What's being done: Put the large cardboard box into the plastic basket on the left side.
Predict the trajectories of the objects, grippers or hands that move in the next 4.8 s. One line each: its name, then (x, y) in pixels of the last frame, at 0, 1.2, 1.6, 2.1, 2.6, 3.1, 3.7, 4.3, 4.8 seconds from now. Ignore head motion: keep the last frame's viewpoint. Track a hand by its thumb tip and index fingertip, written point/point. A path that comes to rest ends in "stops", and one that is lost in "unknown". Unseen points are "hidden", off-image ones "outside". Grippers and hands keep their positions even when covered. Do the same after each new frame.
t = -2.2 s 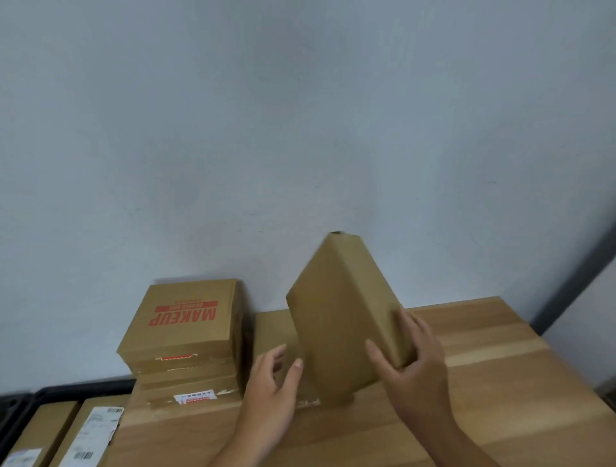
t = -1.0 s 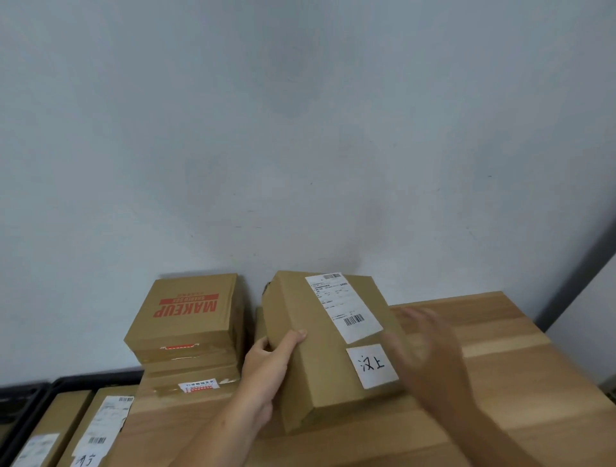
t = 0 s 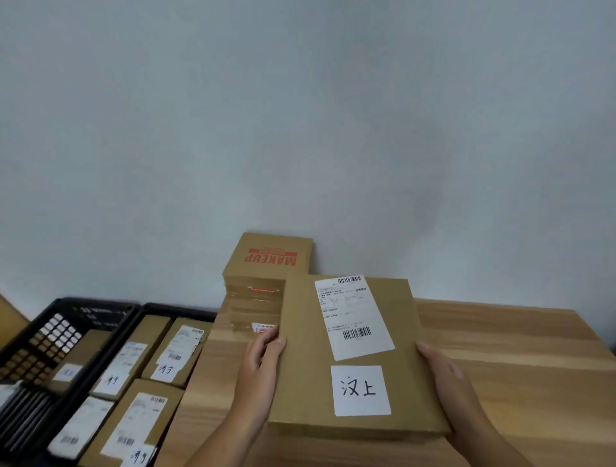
large cardboard box with slanted shipping label: (353, 354) outside outside outside outside outside (56, 340) (81, 347) (81, 349)
left hand: (281, 339)/(284, 327) outside outside outside outside outside (20, 332)/(30, 325) (47, 345)/(55, 336) (53, 347)/(58, 337)
right hand: (417, 347)/(404, 352) (87, 409)/(84, 412) (55, 369)/(47, 377) (31, 315)/(21, 322) outside (12, 300)/(12, 303) (72, 339)/(92, 341) (100, 347)/(114, 348) (97, 349)/(119, 344)

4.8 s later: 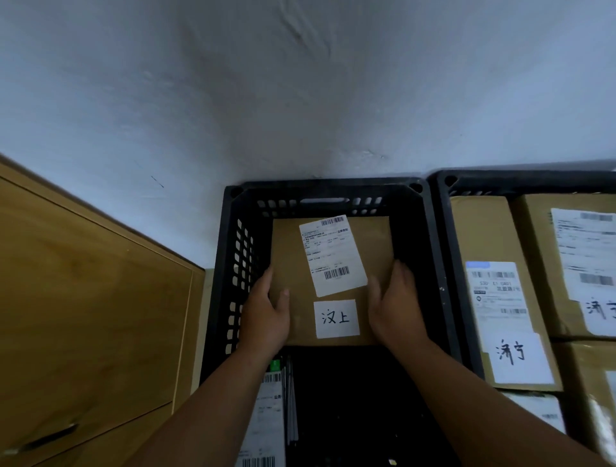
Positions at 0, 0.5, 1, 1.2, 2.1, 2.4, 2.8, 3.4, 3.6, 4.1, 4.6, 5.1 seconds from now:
large cardboard box with slanted shipping label: (332, 280) (346, 271) stops
left hand: (285, 288)/(269, 263) (409, 377)/(395, 302) unknown
right hand: (375, 277)/(398, 260) (563, 401)/(591, 302) unknown

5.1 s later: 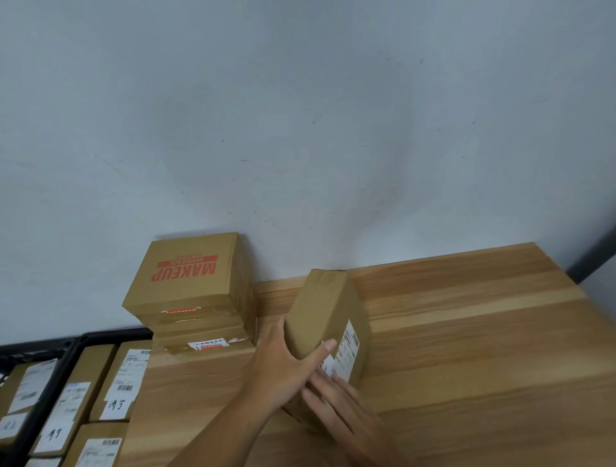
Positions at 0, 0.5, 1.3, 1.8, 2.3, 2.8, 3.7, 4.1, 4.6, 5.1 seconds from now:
large cardboard box with torn sticker on its side: (327, 337) (328, 343) (321, 361) (268, 416) outside outside outside outside outside outside
left hand: (332, 340)/(292, 311) (296, 327)/(279, 320) (248, 346)/(259, 338) (173, 422)/(201, 404) outside outside outside outside outside outside
right hand: (311, 436)/(303, 387) (368, 353)/(366, 356) (388, 362)/(385, 361) (345, 384)/(348, 387) (222, 454)/(226, 446) outside outside outside outside outside

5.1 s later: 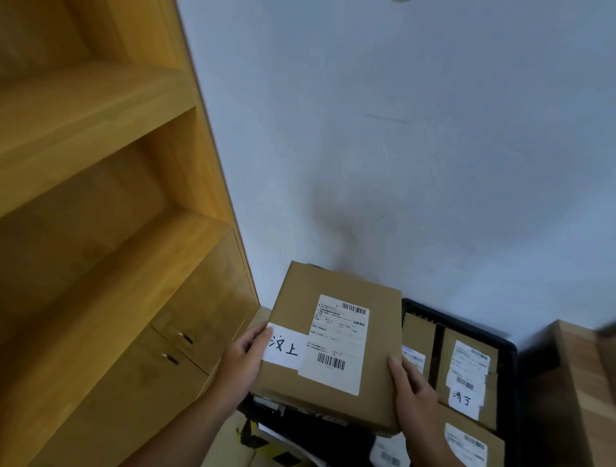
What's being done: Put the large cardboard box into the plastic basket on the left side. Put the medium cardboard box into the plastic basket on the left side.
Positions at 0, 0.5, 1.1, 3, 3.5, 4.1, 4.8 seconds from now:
large cardboard box with torn sticker on its side: (332, 345) (326, 306) (335, 309) (347, 317) stops
left hand: (269, 329)/(271, 323) (277, 290)/(281, 288) (297, 299)/(299, 297) unknown
right hand: (394, 355)/(396, 349) (376, 318)/(380, 318) (372, 326)/(372, 324) outside unknown

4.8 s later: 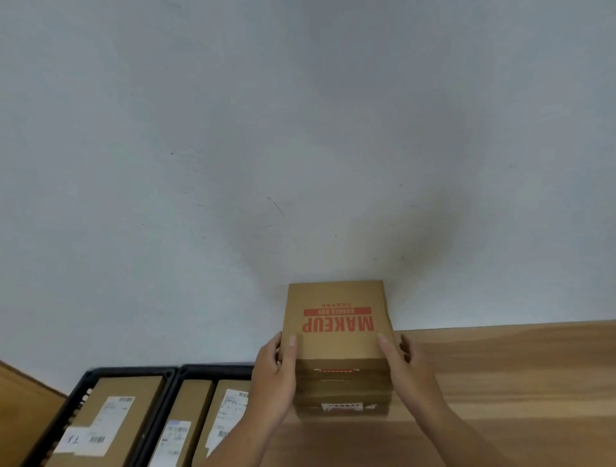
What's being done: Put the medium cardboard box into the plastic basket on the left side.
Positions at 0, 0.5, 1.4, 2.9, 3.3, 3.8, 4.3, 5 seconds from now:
medium cardboard box with red MAKEUP print: (338, 329) (342, 327) (352, 320) (355, 344) (336, 378) (243, 358) outside outside
left hand: (292, 334)/(293, 331) (289, 334)/(289, 322) (275, 362)/(279, 343) (272, 368)/(278, 343) (250, 393)/(264, 371) (120, 400)/(139, 380) outside outside
right hand: (379, 334)/(399, 333) (390, 332)/(386, 346) (422, 339)/(406, 348) (405, 393)/(427, 360) (381, 402)/(388, 383) (313, 380)/(306, 375) outside outside

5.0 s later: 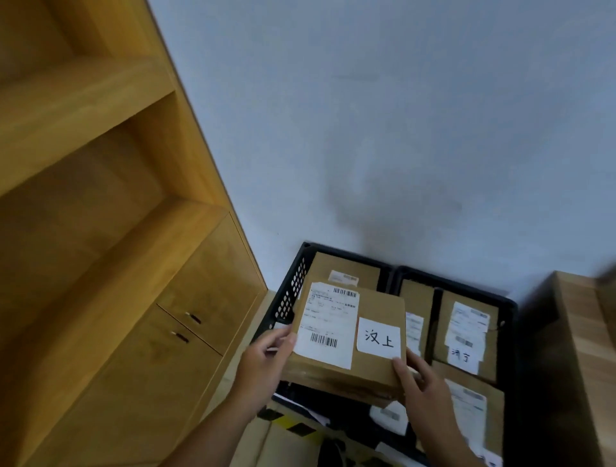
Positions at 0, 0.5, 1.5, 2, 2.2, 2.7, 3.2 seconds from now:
medium cardboard box with red MAKEUP print: (346, 339) (325, 343) (320, 357) (323, 357) (321, 357) stops
left hand: (294, 337)/(297, 327) (282, 344)/(286, 330) (284, 362)/(285, 347) (303, 367)/(293, 346) (306, 373)/(297, 351) (310, 379)/(306, 376) (308, 376)/(310, 369)
right hand: (397, 358)/(402, 344) (353, 369)/(363, 360) (330, 377)/(350, 376) (312, 371)/(356, 378) (315, 377)/(355, 381) (318, 384)/(322, 385) (322, 380)/(330, 372)

